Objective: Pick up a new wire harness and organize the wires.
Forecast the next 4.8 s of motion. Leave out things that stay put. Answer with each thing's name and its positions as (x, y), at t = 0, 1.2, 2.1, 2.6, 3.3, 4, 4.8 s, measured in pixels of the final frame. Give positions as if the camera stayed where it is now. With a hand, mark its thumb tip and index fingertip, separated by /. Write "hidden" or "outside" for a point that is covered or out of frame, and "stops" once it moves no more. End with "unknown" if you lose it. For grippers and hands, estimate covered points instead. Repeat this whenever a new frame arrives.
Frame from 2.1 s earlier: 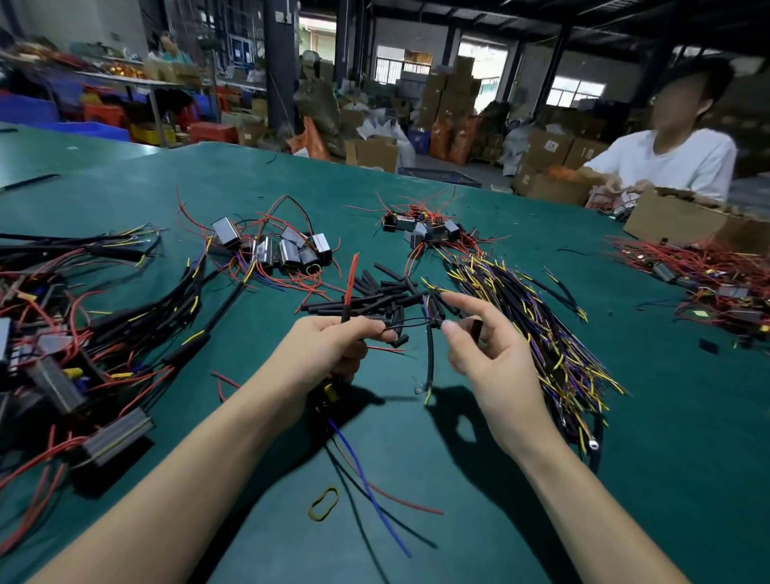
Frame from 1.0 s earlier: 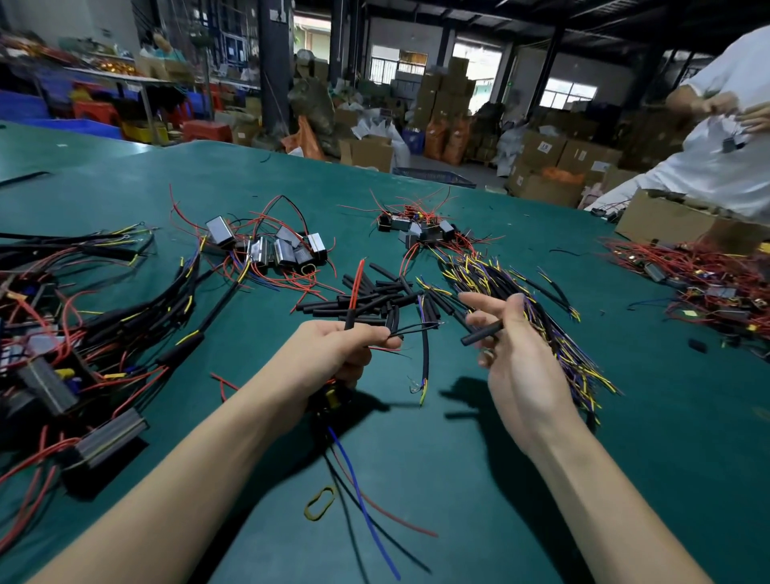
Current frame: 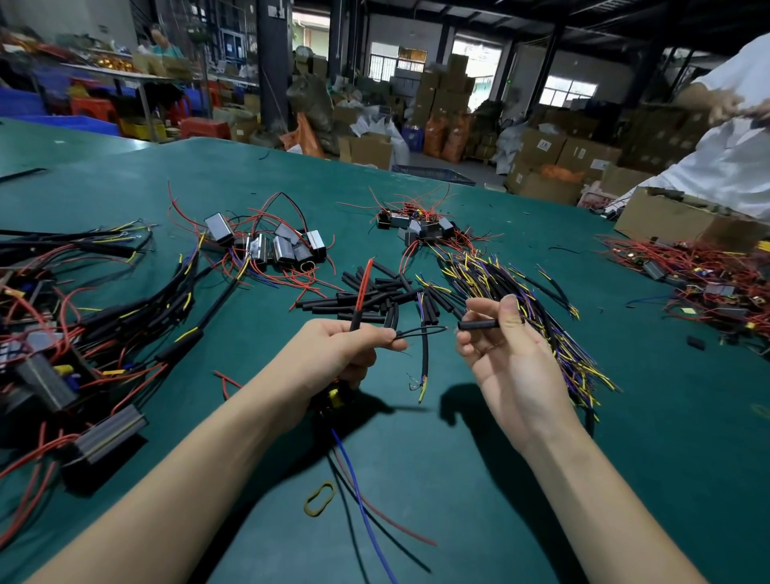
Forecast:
wire harness with red, blue and black leads: (333, 395) (361, 394) (365, 391) (381, 387) (364, 387) (352, 387) (354, 397)
short black sleeve tube: (478, 324) (450, 323) (416, 344) (400, 344) (377, 343) (375, 351) (386, 376)
black sleeved cable with yellow and purple wires: hidden hidden hidden hidden hidden (466, 351) (482, 347)
left hand: (396, 334)/(407, 349) (409, 332)/(401, 350) (418, 327)/(418, 337) (421, 343)/(429, 335) (365, 281)/(404, 314) (363, 283)/(380, 298) (400, 306)/(413, 313)
right hand: (502, 295)/(464, 305) (447, 314)/(433, 313) (395, 345)/(389, 364) (390, 359)/(372, 355) (504, 350)/(510, 346) (455, 340)/(440, 337) (430, 326)/(428, 324)

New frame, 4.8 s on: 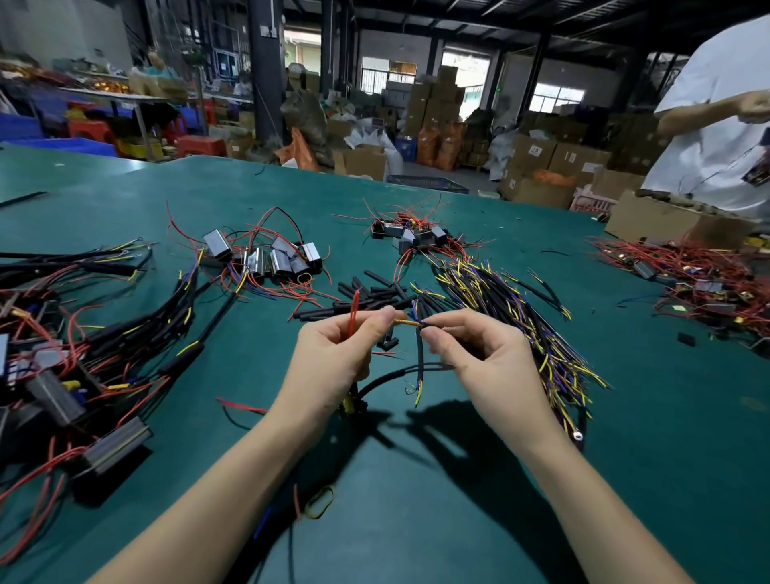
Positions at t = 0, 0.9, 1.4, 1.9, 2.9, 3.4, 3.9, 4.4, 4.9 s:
wire harness with red, blue and black leads: (350, 402) (358, 409) (360, 405) (361, 406) (354, 406) (333, 387) (337, 400) (343, 308) (344, 310)
short black sleeve tube: (380, 380) (391, 393) (387, 388) (389, 388) (386, 378) hidden hidden hidden hidden
left hand: (392, 313)/(405, 319) (403, 334)/(418, 335) (412, 325)/(412, 334) (412, 324)/(415, 324) (411, 313)/(401, 296) (431, 355)/(440, 321) (462, 382)/(469, 355) (411, 329)/(421, 326) (418, 323)/(423, 338)
right hand: (422, 331)/(419, 330) (434, 326)/(429, 325) (416, 334)/(417, 334) (423, 324)/(430, 323) (445, 304)/(437, 312) (468, 296)/(463, 300) (479, 303)/(475, 305) (433, 330)/(433, 338) (423, 335)/(422, 344)

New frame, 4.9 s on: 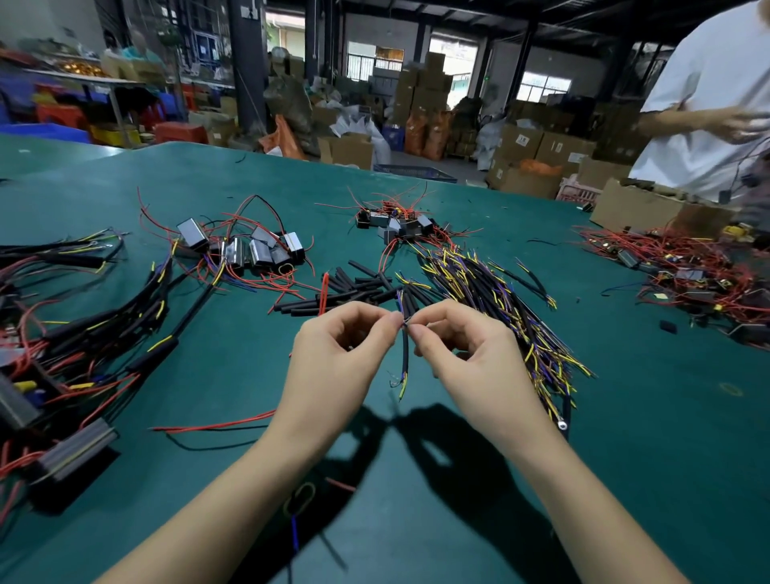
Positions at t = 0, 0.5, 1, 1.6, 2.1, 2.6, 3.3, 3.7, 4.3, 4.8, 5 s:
wire harness with red, blue and black leads: (324, 301) (329, 295) (318, 292) (303, 302) (291, 308) (304, 408) (285, 309) (279, 318) (287, 317) (289, 321) (296, 303)
black sleeved cable with yellow and purple wires: (457, 349) (457, 346) (458, 332) (458, 345) (448, 359) (553, 388) (451, 362) (451, 353) (558, 378) (453, 352) (457, 352)
left hand: (401, 313)/(407, 329) (397, 312)/(396, 333) (400, 310)/(402, 329) (406, 334)/(411, 325) (402, 340)/(398, 343) (402, 343)/(389, 364) (402, 337)/(395, 348) (402, 331)/(402, 330) (409, 337)/(403, 357) (403, 352)/(403, 340) (401, 339)/(394, 339)
right hand: (407, 326)/(406, 336) (415, 319)/(409, 323) (406, 323)/(409, 330) (420, 330)/(419, 335) (413, 348)/(414, 353) (414, 336)/(410, 345) (410, 345)/(411, 351) (417, 337)/(416, 342) (425, 326)/(422, 339) (404, 348)/(402, 352) (408, 348)/(407, 356)

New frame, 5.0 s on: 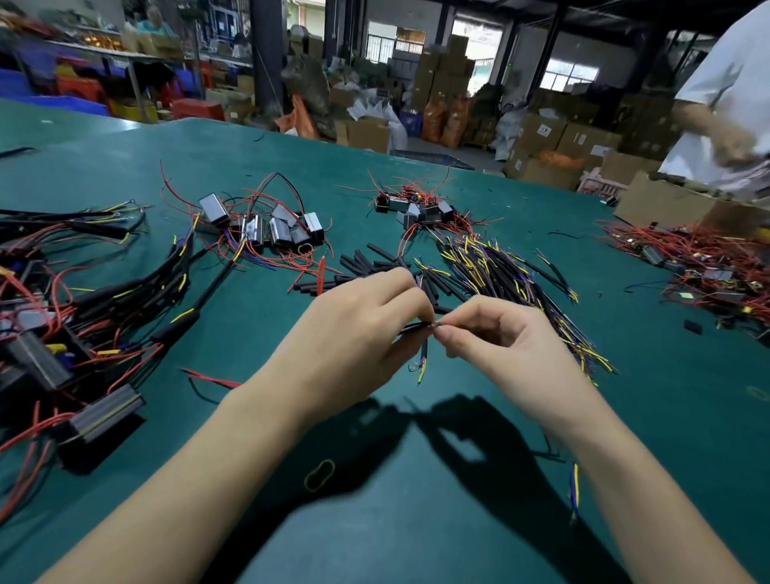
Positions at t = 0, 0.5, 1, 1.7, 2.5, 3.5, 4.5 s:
wire harness with red, blue and black leads: (321, 279) (309, 292) (323, 276) (348, 270) (393, 325) (350, 380) (343, 393)
short black sleeve tube: hidden hidden hidden hidden (401, 340) (378, 372) (368, 384)
black sleeved cable with yellow and purple wires: (484, 337) (467, 340) (480, 341) (475, 346) (468, 343) (476, 334) (477, 335)
left hand: (425, 321)/(418, 321) (424, 318)/(419, 331) (424, 311)/(422, 332) (431, 307)/(431, 309) (425, 307)/(445, 295) (418, 290)/(438, 296) (426, 295)/(418, 324)
right hand: (432, 331)/(432, 339) (441, 315)/(444, 328) (440, 311)/(434, 312) (450, 300)/(433, 310) (446, 305)/(432, 306) (441, 309)/(442, 293) (425, 316)/(424, 320)

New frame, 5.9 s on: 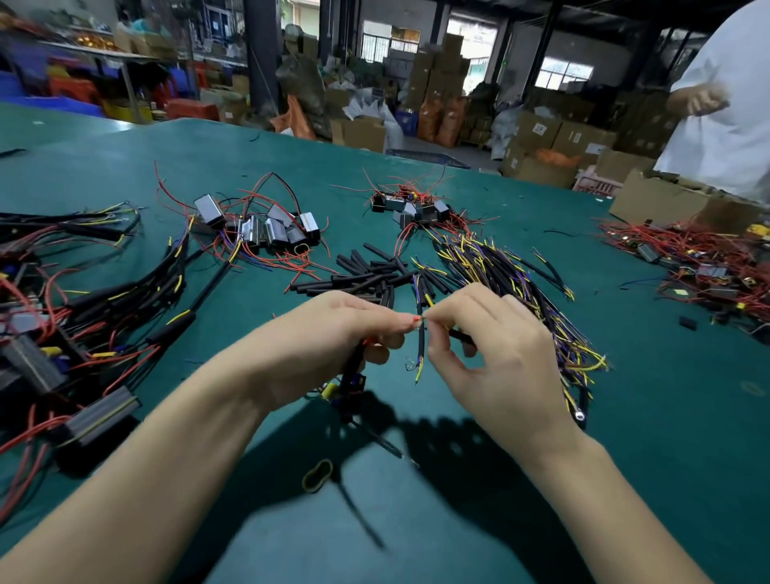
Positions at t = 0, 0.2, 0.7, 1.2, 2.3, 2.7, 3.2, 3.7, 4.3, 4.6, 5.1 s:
wire harness with red, blue and black leads: (345, 385) (356, 395) (360, 401) (334, 386) (367, 328) (330, 382) (385, 335) (365, 325) (327, 381) (324, 377) (339, 390)
short black sleeve tube: (380, 441) (380, 406) (366, 409) (315, 416) (284, 444) (265, 466) hidden hidden (285, 374) (286, 357) hidden
black sleeved cable with yellow and purple wires: (463, 337) (476, 339) (475, 341) (472, 339) (471, 345) (452, 349) (470, 351) (462, 342) (475, 339) (470, 332) (475, 330)
left hand: (427, 323)/(416, 341) (423, 320)/(423, 329) (423, 320)/(415, 335) (410, 314)/(404, 326) (420, 324)/(411, 341) (409, 332)/(392, 349) (415, 333)/(412, 334) (412, 314)/(411, 331) (374, 297)/(391, 294) (240, 408)/(265, 347) (409, 304)/(403, 299)
right hand: (438, 316)/(437, 329) (435, 323)/(432, 331) (427, 330)/(426, 339) (422, 321)/(419, 330) (422, 339)/(418, 342) (422, 332)/(420, 338) (424, 336)/(420, 346) (422, 338)/(416, 323) (423, 326)/(427, 328) (425, 316)/(427, 318) (424, 312)/(425, 317)

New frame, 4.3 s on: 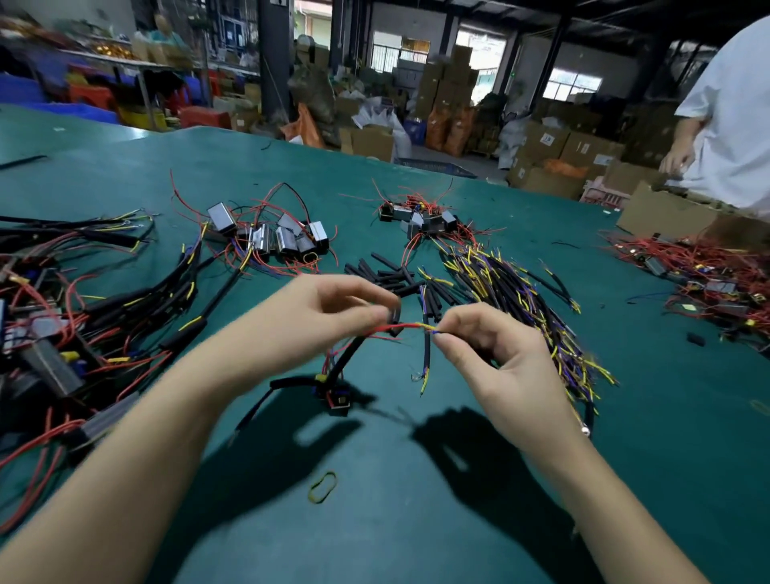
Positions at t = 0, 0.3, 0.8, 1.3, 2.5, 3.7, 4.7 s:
wire harness with red, blue and black leads: (334, 390) (332, 386) (346, 399) (357, 402) (353, 403) (346, 409) (337, 416)
short black sleeve tube: (294, 382) (295, 365) hidden hidden hidden hidden hidden
black sleeved cable with yellow and purple wires: (481, 352) (476, 345) (481, 343) (482, 339) (477, 338) (471, 351) (444, 367)
left hand: (383, 308)/(399, 305) (249, 415)/(275, 355) (417, 316)/(411, 311) (425, 323)/(432, 318) (429, 307)/(417, 334) (417, 327)/(420, 320) (412, 352)/(408, 370)
right hand: (430, 338)/(434, 339) (432, 327)/(434, 329) (431, 324)/(432, 328) (438, 315)/(432, 326) (429, 320)/(426, 319) (431, 326)/(424, 329) (434, 327)/(424, 332)

